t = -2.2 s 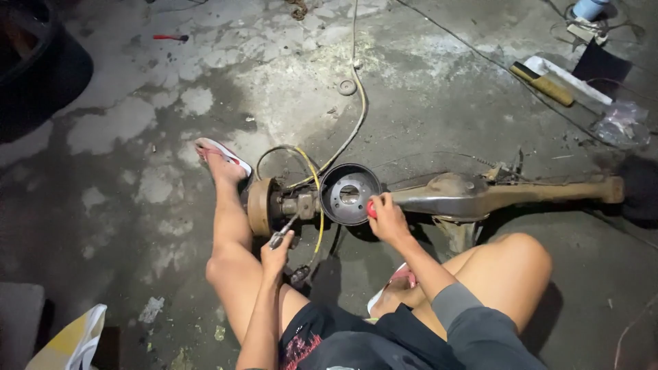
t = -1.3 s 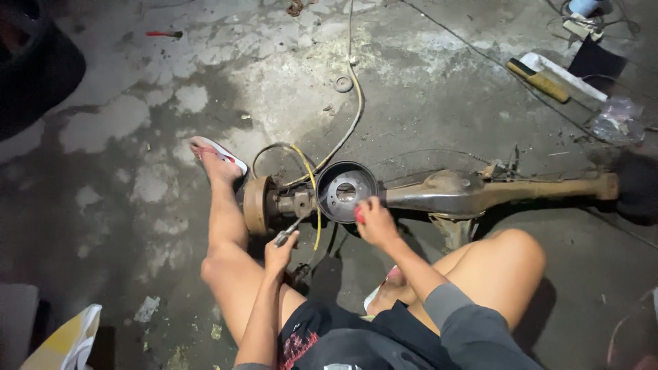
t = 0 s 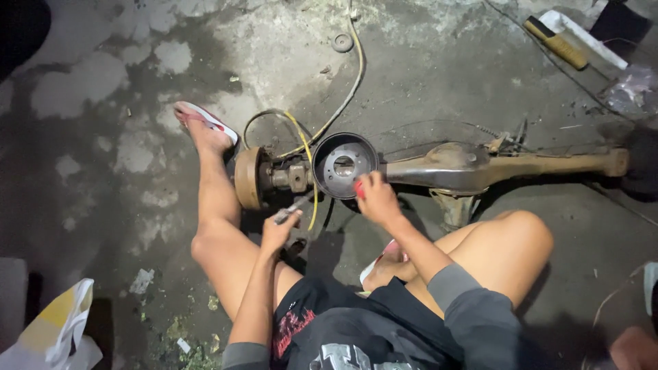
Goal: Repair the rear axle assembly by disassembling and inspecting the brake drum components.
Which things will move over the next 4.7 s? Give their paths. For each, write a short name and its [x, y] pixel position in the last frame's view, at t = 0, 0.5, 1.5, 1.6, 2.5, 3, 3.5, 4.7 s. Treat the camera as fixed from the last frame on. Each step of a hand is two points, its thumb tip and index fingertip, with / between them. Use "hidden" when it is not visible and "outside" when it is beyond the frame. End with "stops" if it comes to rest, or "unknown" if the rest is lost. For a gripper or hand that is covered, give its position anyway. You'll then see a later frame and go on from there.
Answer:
metal spray gun with long nozzle: [285, 214] [294, 212] [272, 207] [275, 210] [291, 215] [282, 210] [283, 209] [301, 203]
red cup wire brush: [360, 188] [357, 191] [376, 177] [367, 183] [354, 193] [364, 184] [363, 184] [352, 161]
left hand: [301, 213]/[296, 220] [307, 211]/[303, 219] [285, 206]/[282, 216] [291, 206]/[287, 217] [307, 213]/[302, 223] [297, 209]/[292, 218] [297, 208]/[294, 219] [309, 206]/[306, 218]
right hand: [359, 199]/[362, 179] [355, 202]/[356, 182] [373, 188]/[375, 167] [365, 194]/[364, 175] [353, 205]/[351, 184] [362, 194]/[362, 175] [361, 198]/[361, 175] [550, 206]/[542, 210]

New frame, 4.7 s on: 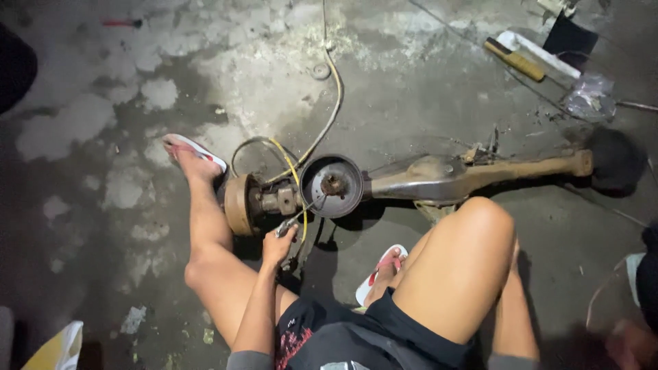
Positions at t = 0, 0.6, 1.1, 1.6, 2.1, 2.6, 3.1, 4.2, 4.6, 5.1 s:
metal spray gun with long nozzle: [287, 225] [287, 224] [287, 223] [288, 223] [291, 224] [285, 223] [281, 229] [270, 228] [277, 230] [277, 230]
red cup wire brush: [333, 183] [333, 183] [333, 183] [333, 183] [345, 184] [356, 185] [348, 206] [345, 210] [357, 202] [357, 202]
left hand: [295, 227]/[292, 239] [297, 224]/[292, 235] [296, 222]/[291, 233] [297, 222]/[294, 232] [300, 222]/[297, 229] [295, 222]/[292, 228] [295, 226]/[292, 233] [281, 224]/[278, 232] [288, 228]/[281, 229] [287, 229]/[284, 234]
right hand: [520, 211]/[513, 215] [510, 218]/[503, 215] [497, 232]/[488, 229] [398, 165]/[401, 154] [332, 185]/[329, 182] [355, 195]/[351, 175] [347, 218]/[348, 197] [343, 222]/[343, 202] [352, 215]/[355, 197] [355, 212]/[355, 194]

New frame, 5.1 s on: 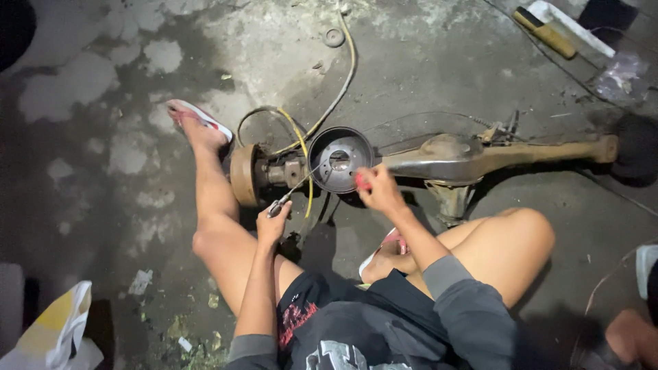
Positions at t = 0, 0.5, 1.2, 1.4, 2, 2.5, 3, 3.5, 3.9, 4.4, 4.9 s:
metal spray gun with long nozzle: [279, 206] [282, 210] [287, 213] [282, 210] [273, 208] [277, 213] [264, 208] [287, 215] [285, 215] [267, 207] [277, 208]
red cup wire brush: [362, 180] [372, 170] [364, 178] [351, 192] [369, 177] [351, 191] [368, 172] [353, 185] [356, 188] [368, 173] [351, 188]
left hand: [289, 205]/[285, 210] [296, 208]/[293, 217] [299, 213]/[295, 217] [294, 208]/[290, 211] [288, 207]/[284, 214] [293, 211]/[288, 221] [280, 204]/[278, 216] [302, 213]/[298, 220] [300, 212]/[296, 220] [280, 205]/[278, 215] [292, 209]/[290, 214]
right hand: [359, 190]/[360, 171] [368, 179]/[370, 161] [360, 190]/[360, 169] [350, 202]/[348, 186] [364, 187]/[369, 168] [350, 202]/[348, 183] [363, 181]/[368, 162] [350, 197]/[352, 175] [355, 200]/[354, 179] [364, 184]/[369, 164] [351, 198]/[351, 176]

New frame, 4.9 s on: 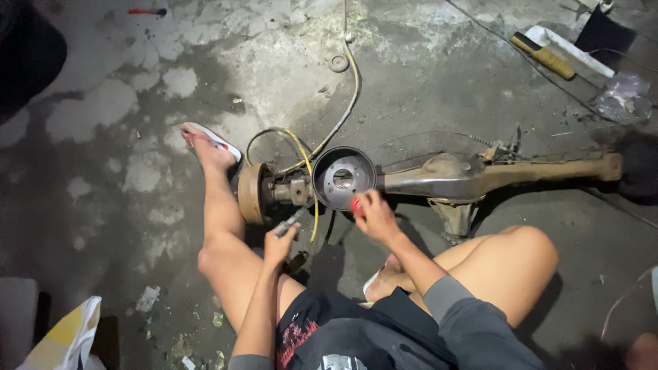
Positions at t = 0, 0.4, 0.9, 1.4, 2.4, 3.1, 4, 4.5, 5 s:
red cup wire brush: [358, 207] [355, 210] [359, 206] [377, 189] [367, 197] [361, 202] [375, 194] [354, 210] [365, 198]
right hand: [357, 217]/[357, 195] [355, 223]/[353, 202] [360, 217]/[357, 196] [372, 200]/[374, 181] [361, 210]/[359, 192] [357, 216]/[355, 199] [369, 205]/[368, 187] [356, 225]/[348, 209] [363, 214]/[358, 198]

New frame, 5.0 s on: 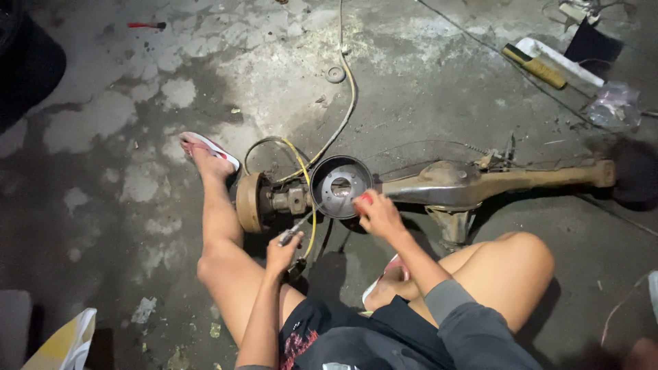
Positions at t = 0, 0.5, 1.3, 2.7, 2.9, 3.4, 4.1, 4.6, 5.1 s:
metal spray gun with long nozzle: [289, 235] [280, 235] [276, 237] [289, 235] [275, 235] [285, 236] [297, 235] [293, 232] [284, 232]
red cup wire brush: [363, 202] [363, 202] [368, 197] [360, 205] [371, 196] [366, 200] [369, 178] [367, 181] [360, 191]
left hand: [303, 235]/[296, 235] [294, 233]/[292, 242] [291, 232]/[287, 239] [303, 234]/[299, 241] [289, 232]/[286, 242] [301, 236]/[296, 242] [308, 237]/[305, 241] [304, 232]/[299, 237] [298, 230]/[295, 239]
right hand: [361, 218]/[356, 202] [358, 213]/[356, 196] [363, 208]/[362, 191] [356, 218]/[354, 202] [366, 208]/[365, 191] [362, 210]/[362, 192] [368, 190]/[364, 174] [366, 192]/[362, 177] [361, 203]/[358, 189]

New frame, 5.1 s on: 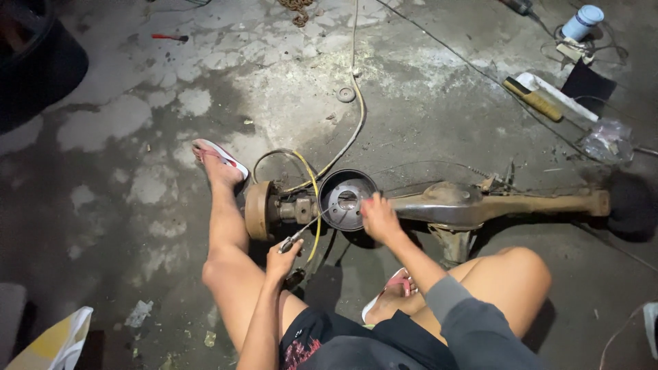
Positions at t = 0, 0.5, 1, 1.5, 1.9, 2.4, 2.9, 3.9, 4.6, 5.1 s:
red cup wire brush: [365, 208] [368, 206] [370, 204] [370, 186] [364, 195] [368, 197] [363, 213] [374, 202] stops
left hand: [303, 243]/[299, 252] [301, 242]/[298, 250] [304, 243]/[301, 249] [305, 245]/[303, 252] [306, 247]/[304, 253] [305, 246]/[302, 251] [294, 235]/[290, 238] [315, 248]/[309, 258] [315, 246]/[309, 254] [315, 245]/[307, 243]
right hand: [366, 219]/[364, 206] [372, 218]/[367, 207] [372, 216]/[367, 200] [373, 199]/[367, 184] [365, 204]/[364, 188] [372, 209]/[370, 199] [365, 229]/[360, 209] [374, 213]/[372, 194] stops

